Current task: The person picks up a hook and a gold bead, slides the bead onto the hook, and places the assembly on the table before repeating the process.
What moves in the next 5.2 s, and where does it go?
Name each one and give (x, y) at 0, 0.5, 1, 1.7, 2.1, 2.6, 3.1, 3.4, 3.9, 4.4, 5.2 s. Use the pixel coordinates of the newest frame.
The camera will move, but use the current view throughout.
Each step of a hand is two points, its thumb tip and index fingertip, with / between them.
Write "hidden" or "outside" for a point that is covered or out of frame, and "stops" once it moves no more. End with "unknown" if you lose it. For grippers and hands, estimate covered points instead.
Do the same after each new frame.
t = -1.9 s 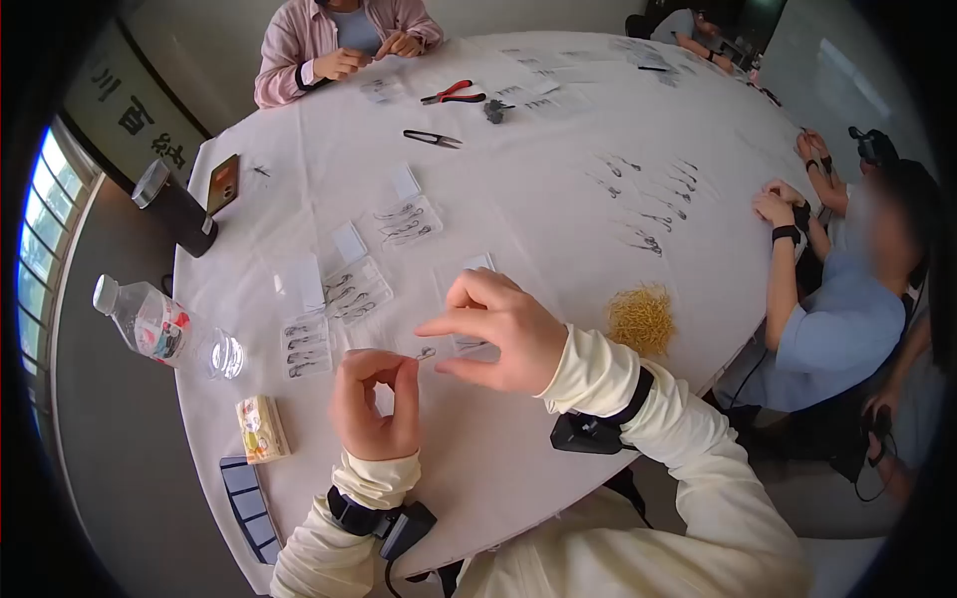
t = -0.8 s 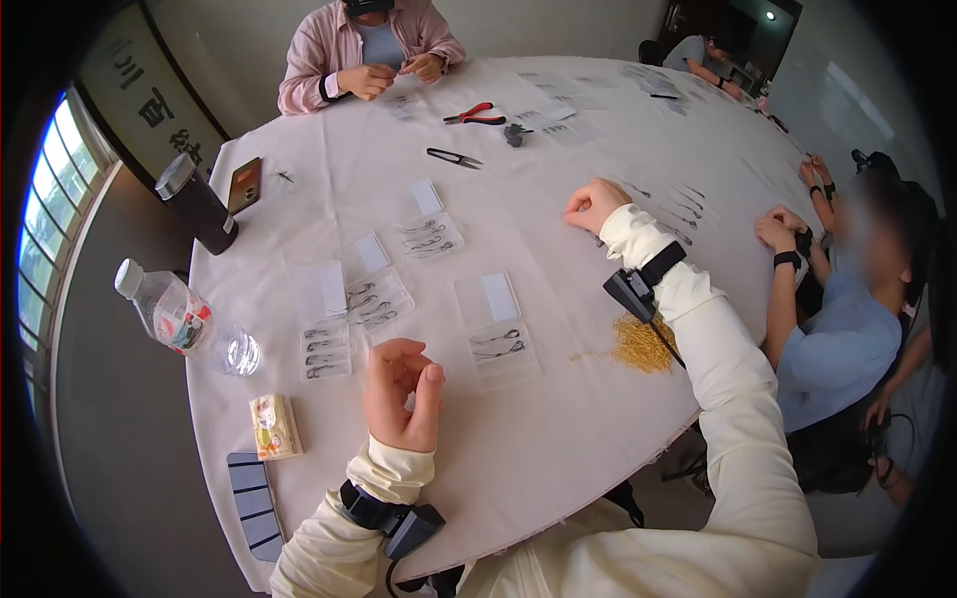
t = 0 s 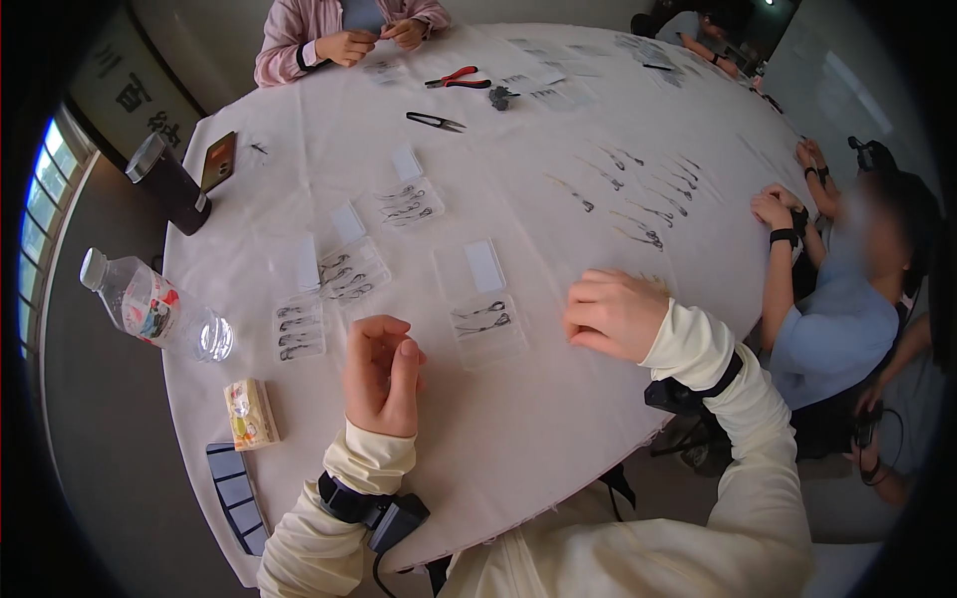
clear plastic hook box: (480, 303) (480, 303) (480, 303) (480, 303) (475, 301) (488, 297) (484, 293) (472, 295) (473, 304) (511, 169) (507, 208)
bunch of dark corded hooks: (481, 318) (481, 318) (481, 318) (481, 318) (471, 318) (480, 312) (469, 312) (462, 313) (471, 316) (482, 320) (482, 320)
thin gold tube bead: (517, 346) (456, 360) (444, 345) (446, 345) (446, 350) (460, 357) (458, 361) (446, 355) hidden hidden hidden
left hand: (408, 341)/(403, 328) (440, 361)/(438, 346) (424, 350)/(434, 349) (424, 349)/(431, 348) (424, 350)/(433, 351) (433, 362)/(446, 361) (429, 359)/(442, 359) (418, 355)/(431, 352) (423, 361)/(436, 362) (395, 342)/(408, 339) (401, 340)/(405, 338)
right hand: (578, 336)/(575, 326) (464, 361)/(470, 347) (509, 321)/(503, 309) (499, 334)/(503, 329) (495, 331)/(502, 324) (542, 294)/(545, 285) (489, 338)/(493, 331) (483, 329)/(488, 325) (489, 291)/(495, 310) (539, 210)/(546, 204) (514, 297)/(517, 290)

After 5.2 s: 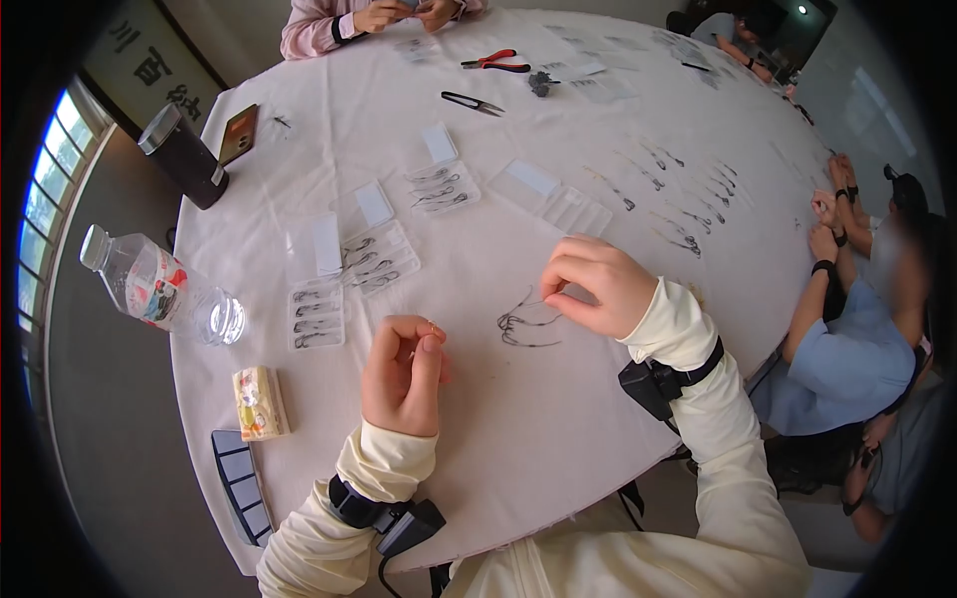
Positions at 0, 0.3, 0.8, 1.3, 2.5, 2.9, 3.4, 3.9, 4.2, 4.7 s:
thin gold tube bead: hidden hidden hidden (463, 342) (479, 364) (477, 356) hidden hidden hidden hidden
left hand: (431, 338)/(435, 335) (447, 345)/(445, 339) (451, 350)/(435, 345) (458, 351)/(443, 347) (470, 367)/(466, 355) (474, 367)/(475, 355) (479, 371)/(476, 371) (484, 366)/(483, 354) (478, 364)/(475, 366) (472, 358)/(469, 363)
right hand: (553, 297)/(558, 290) (533, 327)/(536, 319) (514, 348)/(521, 341) (504, 351)/(516, 343) (498, 349)/(495, 348) (492, 351)/(486, 348) (493, 340)/(493, 315) (488, 355)/(488, 322) (492, 347)/(494, 313) (485, 351)/(494, 344)

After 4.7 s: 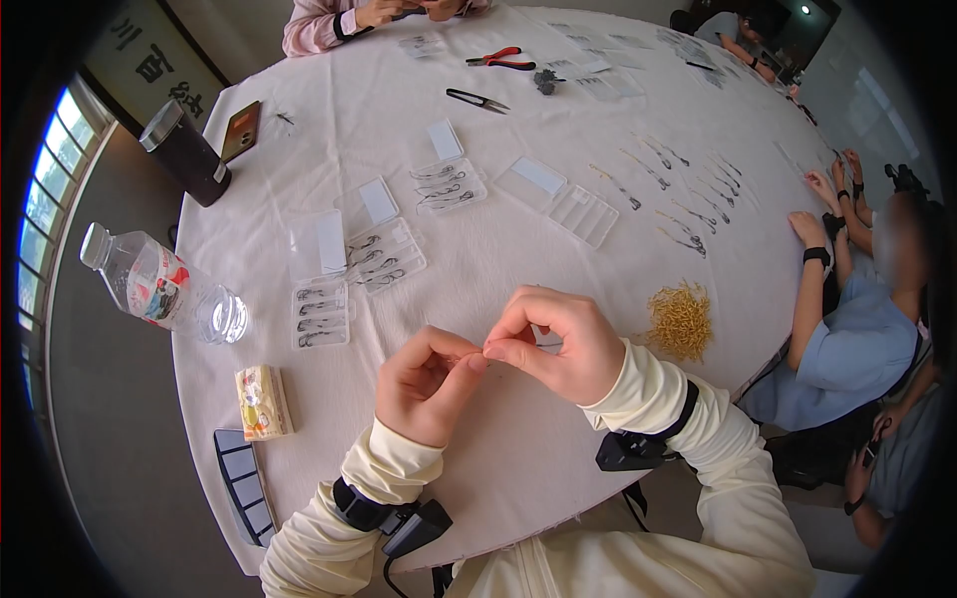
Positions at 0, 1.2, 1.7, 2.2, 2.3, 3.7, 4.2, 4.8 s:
left hand: (479, 358)/(476, 363) (435, 342)/(441, 340) (440, 347)/(444, 343) (439, 344)/(442, 342) (437, 346)/(443, 343) (438, 348)/(453, 350) (439, 352)/(453, 362) (449, 346)/(454, 355)
right hand: (492, 351)/(501, 343) (488, 371)/(482, 352) (489, 371)/(488, 360) (482, 374)/(487, 358) (484, 371)/(489, 357) (500, 354)/(504, 350) (495, 367)/(490, 359) (499, 344)/(506, 341)

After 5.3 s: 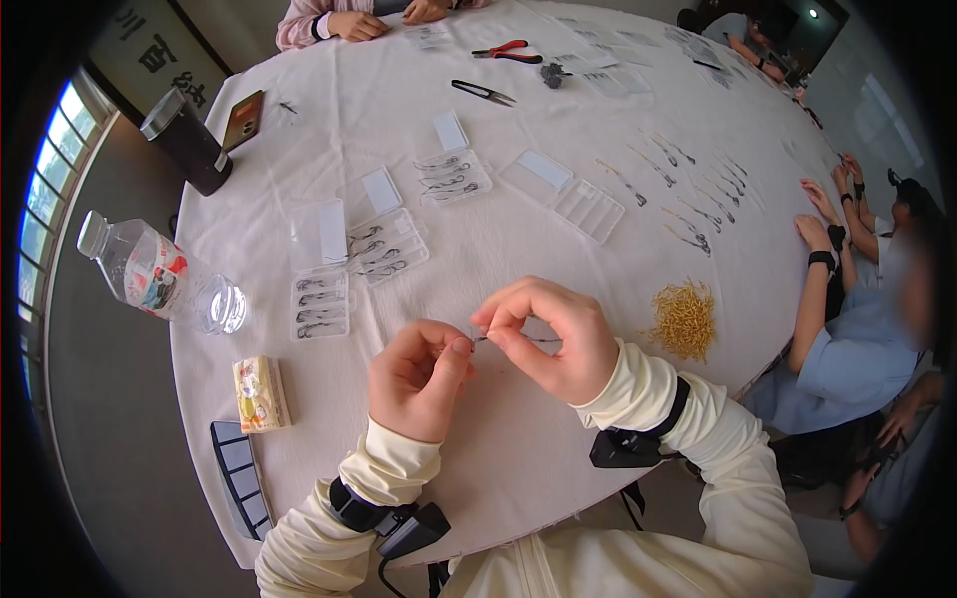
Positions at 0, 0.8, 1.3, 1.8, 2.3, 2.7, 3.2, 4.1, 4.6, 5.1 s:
dark corded fishing hook: (478, 339) (475, 347) (485, 360) (481, 343) (478, 336) (482, 341) (481, 344) (473, 353) (477, 347) (490, 345)
left hand: (462, 340)/(461, 346) (443, 328)/(448, 332) (449, 333)/(452, 337) (468, 345)/(468, 346) (471, 343)/(470, 346) (474, 352)/(471, 349) (468, 344)/(471, 344) (451, 339)/(456, 343) (455, 348)/(460, 355) (460, 343)/(464, 352)
right hand: (498, 331)/(505, 327) (498, 336)/(502, 334) (501, 349)/(509, 348) (495, 336)/(498, 331) (495, 345)/(509, 340) (495, 349)/(512, 342) (513, 322)/(525, 314) (494, 363)/(494, 345) (496, 356)/(493, 341) (506, 334)/(506, 329)

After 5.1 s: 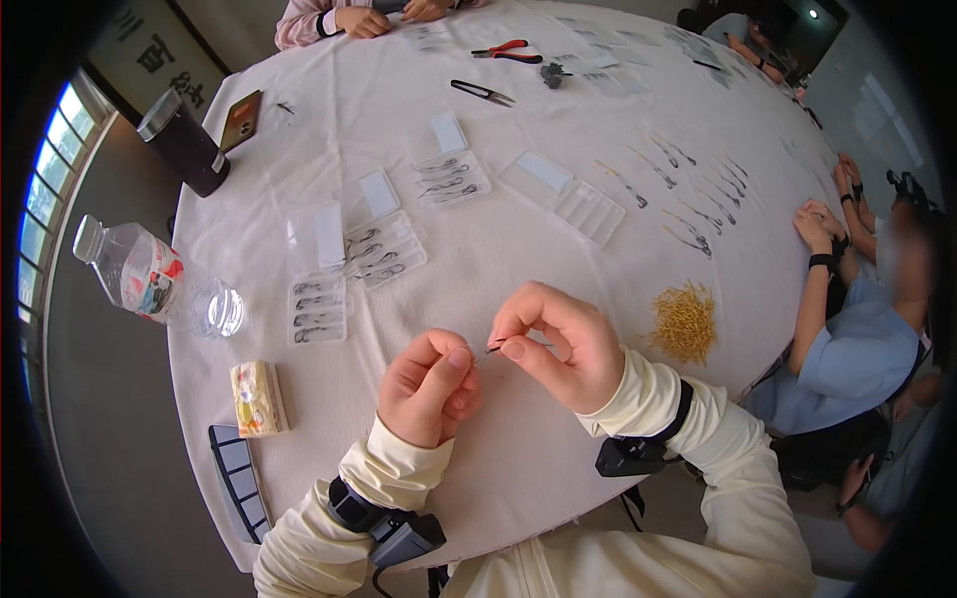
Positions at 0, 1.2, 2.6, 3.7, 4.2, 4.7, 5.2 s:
thin gold tube bead: hidden hidden (472, 360) (485, 359) (501, 362) (491, 358) (482, 355)
left hand: (459, 349)/(463, 358) (477, 370)/(471, 370) (458, 350)/(466, 352) (465, 352)/(471, 351) (491, 367)/(499, 365) (463, 347)/(461, 346) (472, 353)/(469, 353)
right hand: (505, 340)/(505, 335) (503, 359)/(516, 352) (513, 341)/(520, 332) (513, 340)/(522, 335) (533, 321)/(541, 317) (547, 324)/(552, 323) (531, 369)/(530, 354)

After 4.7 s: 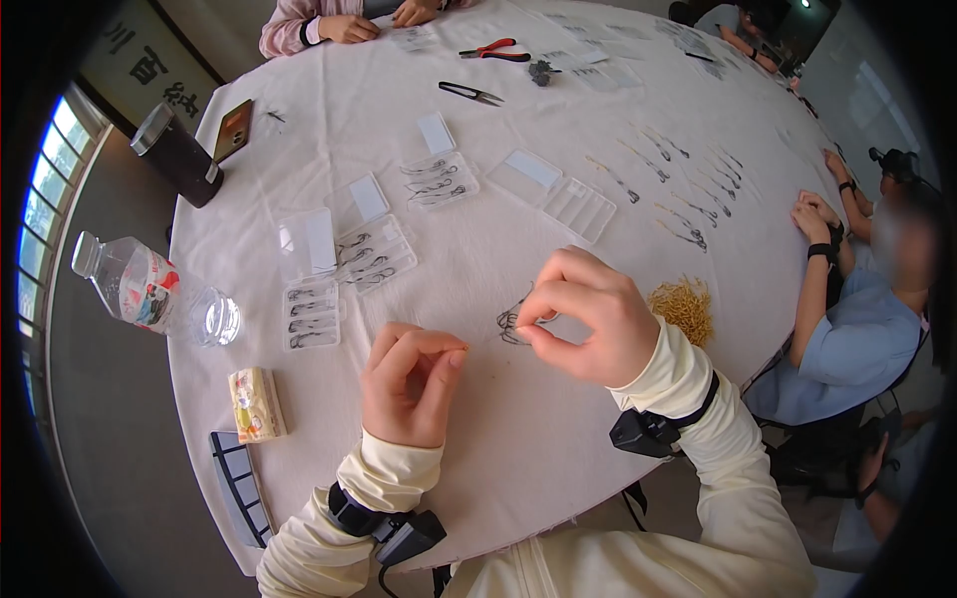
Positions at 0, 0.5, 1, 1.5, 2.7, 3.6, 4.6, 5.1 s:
thin gold tube bead: (480, 360) (471, 357) (470, 353) (463, 349) hidden hidden (467, 352) (463, 350)
left hand: (452, 350)/(450, 348) (461, 355)/(458, 355) (461, 356)/(456, 359) (453, 351)/(451, 352) (470, 364)/(467, 358) (477, 367)/(472, 360) (453, 345)/(454, 346) (448, 344)/(449, 344)
right hand: (535, 324)/(540, 323) (521, 369)/(519, 355) (553, 336)/(546, 331) (520, 351)/(522, 352) (493, 356)/(503, 342) (496, 359)/(499, 353) (489, 360)/(499, 349) (499, 359)/(482, 347)

